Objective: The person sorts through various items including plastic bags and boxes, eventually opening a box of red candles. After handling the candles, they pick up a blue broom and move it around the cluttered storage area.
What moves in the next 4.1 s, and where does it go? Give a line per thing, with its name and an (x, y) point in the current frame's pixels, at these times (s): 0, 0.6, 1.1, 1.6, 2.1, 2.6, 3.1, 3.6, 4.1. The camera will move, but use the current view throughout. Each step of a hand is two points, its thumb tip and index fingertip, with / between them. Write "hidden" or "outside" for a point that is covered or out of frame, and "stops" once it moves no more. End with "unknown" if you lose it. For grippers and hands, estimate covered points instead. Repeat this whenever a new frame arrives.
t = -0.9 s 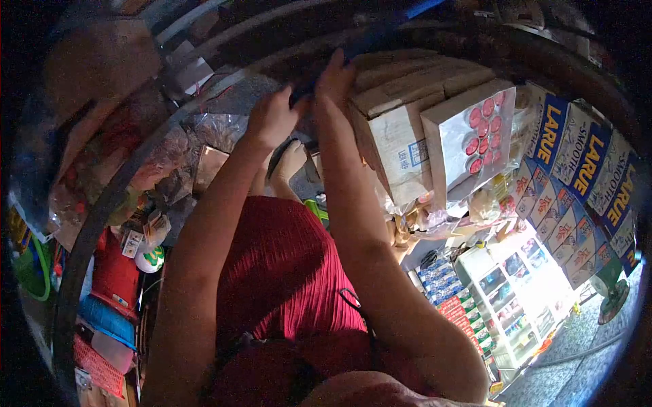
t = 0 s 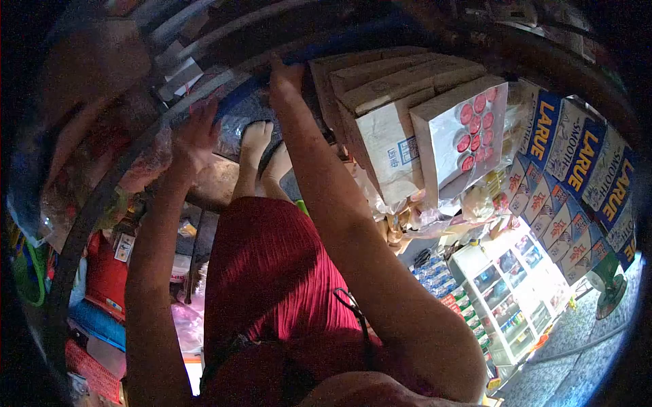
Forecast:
blue broom: (321, 49) (335, 34) (339, 22) (312, 34) (324, 24) (227, 96) (213, 120) (276, 157) outside
left hand: (216, 121)/(211, 101) (275, 78)/(272, 66) (278, 74)/(279, 65) (270, 99)/(269, 86) (282, 66)/(282, 53) (193, 213)/(180, 202) (165, 250)/(170, 251) (225, 362)/(224, 357) (203, 86)/(188, 54)
right hand: (273, 55)/(286, 58) (291, 42)/(314, 43) (288, 39)/(309, 38) (264, 65)/(292, 51) (290, 37)/(300, 45) (196, 169)/(196, 154) (164, 173)/(162, 191) (227, 272)/(213, 259) outside

